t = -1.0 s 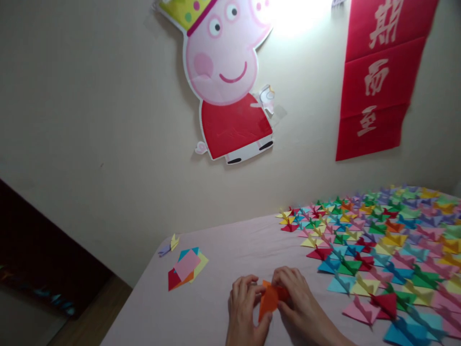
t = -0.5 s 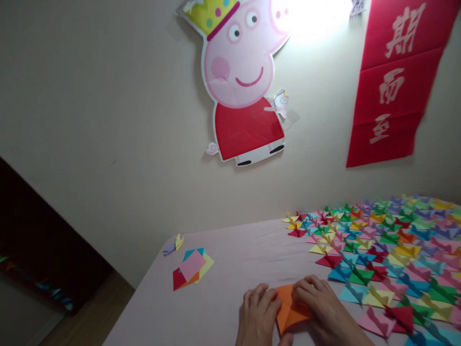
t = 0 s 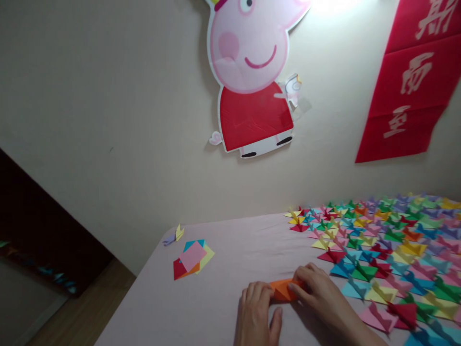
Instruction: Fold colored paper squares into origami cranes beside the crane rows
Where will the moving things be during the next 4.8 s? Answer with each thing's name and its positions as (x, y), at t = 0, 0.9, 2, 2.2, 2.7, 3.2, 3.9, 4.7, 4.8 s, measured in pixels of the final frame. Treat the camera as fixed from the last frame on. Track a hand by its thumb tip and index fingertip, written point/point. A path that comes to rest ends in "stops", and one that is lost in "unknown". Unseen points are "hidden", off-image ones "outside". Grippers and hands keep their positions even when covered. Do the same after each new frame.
orange origami paper square: (283, 290) (283, 291) (282, 290) (286, 289) (287, 288) (289, 288) (286, 289) (293, 297) (292, 296)
left hand: (273, 310)/(276, 300) (282, 322)/(289, 305) outside/(288, 299) outside/(289, 302) outside/(289, 305) (286, 300)/(286, 293) (266, 306)/(279, 283) (285, 301)/(297, 291) (286, 301)/(297, 294)
right hand: (293, 284)/(299, 294) (289, 279)/(289, 284) (287, 281)/(286, 285) (290, 290)/(285, 284) (307, 298)/(287, 279) (306, 297)/(291, 279) (308, 298)/(290, 279) (303, 290)/(295, 277) (303, 288)/(295, 277)

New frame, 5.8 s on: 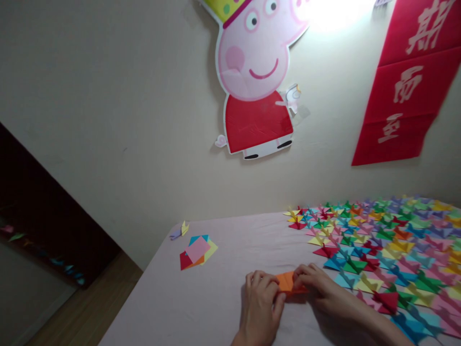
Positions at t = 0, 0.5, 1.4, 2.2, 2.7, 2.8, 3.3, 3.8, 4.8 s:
left hand: (280, 295)/(283, 295) (303, 327)/(290, 287) (297, 325)/(288, 287) (305, 330)/(290, 292) (304, 328)/(291, 292) (305, 329)/(292, 292) (304, 329)/(291, 298) (287, 288)/(287, 286) (268, 296)/(276, 270)
right hand: (310, 295)/(298, 297) (293, 275)/(295, 281) (293, 271)/(290, 274) (293, 271)/(290, 275) (292, 281)/(289, 277) (293, 283)/(289, 276) (306, 287)/(292, 274) (299, 282)/(292, 275) (302, 286)/(292, 275)

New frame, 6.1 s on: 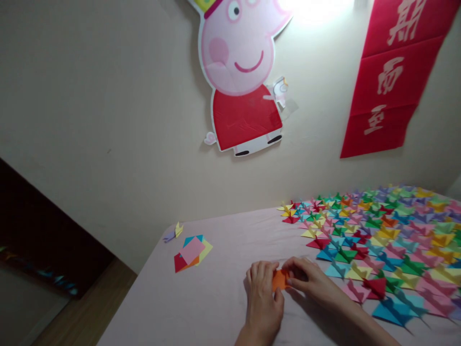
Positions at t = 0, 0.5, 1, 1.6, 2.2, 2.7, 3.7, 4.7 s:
orange origami paper square: (279, 280) (282, 284) (276, 262) (269, 262) (272, 259) (275, 277) (269, 264) (269, 268)
left hand: (274, 294)/(281, 269) (280, 297)/(276, 259) unknown
right hand: (292, 281)/(284, 272) (290, 275)/(288, 275) (282, 258)/(285, 261) (280, 262)/(279, 251) (280, 263)/(280, 267) (281, 262)/(277, 253) (278, 267)/(275, 269) (279, 262)/(278, 267)

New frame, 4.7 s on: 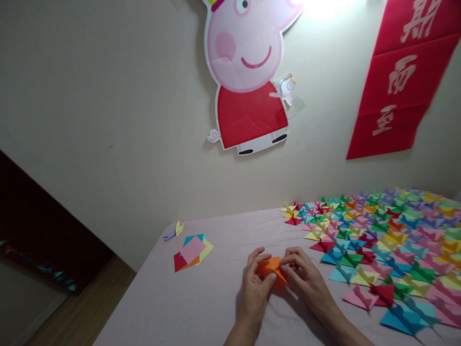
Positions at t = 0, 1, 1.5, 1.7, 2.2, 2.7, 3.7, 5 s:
left hand: (278, 273)/(270, 258) (275, 271)/(270, 262) (272, 272)/(266, 263) (272, 271)/(266, 264) (269, 267)/(269, 261) (267, 265)/(269, 270) (262, 262)/(263, 266) (270, 267)/(275, 269)
right hand: (283, 265)/(281, 269) (286, 265)/(284, 267) (278, 271)/(277, 272) (277, 273)/(276, 272) (282, 268)/(280, 268) (277, 271)/(276, 273) (286, 260)/(288, 269) (279, 269)/(282, 270)

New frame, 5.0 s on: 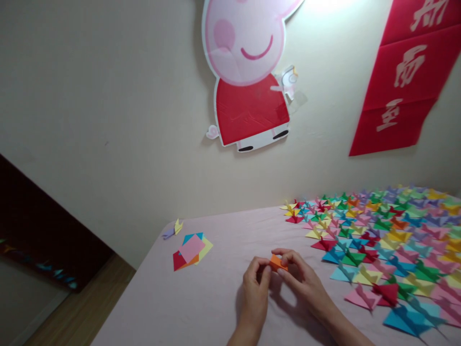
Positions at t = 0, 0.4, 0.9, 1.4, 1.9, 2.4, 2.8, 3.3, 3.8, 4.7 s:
orange origami paper square: (277, 262) (277, 266) (277, 267) (278, 272) (275, 272) (273, 271) (274, 280) (277, 280) stops
left hand: (270, 267)/(275, 269) (273, 269)/(277, 269) (271, 270)/(274, 265) (270, 267)/(272, 272) (265, 264)/(267, 270) (264, 264)/(267, 268) (268, 267)/(273, 264) (274, 293)/(282, 283) (278, 305)/(280, 284) (273, 310)/(279, 290)
right hand: (279, 268)/(283, 270) (281, 266)/(284, 268) (280, 268)/(286, 272) (275, 270)/(276, 267) (274, 271)/(278, 282) (272, 274)/(281, 287) (275, 275)/(280, 288) (283, 276)/(286, 284) (280, 269)/(281, 272) (293, 288)/(285, 272)

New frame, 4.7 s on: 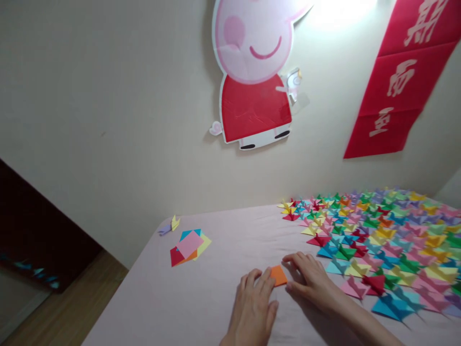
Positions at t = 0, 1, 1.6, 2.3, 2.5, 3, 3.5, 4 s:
right hand: (290, 281)/(282, 266) (285, 268)/(279, 264) (285, 272)/(284, 277) (278, 256)/(276, 253) (282, 259)/(278, 257) (283, 272)/(282, 278) (280, 270)/(283, 280) (279, 266)/(280, 273)

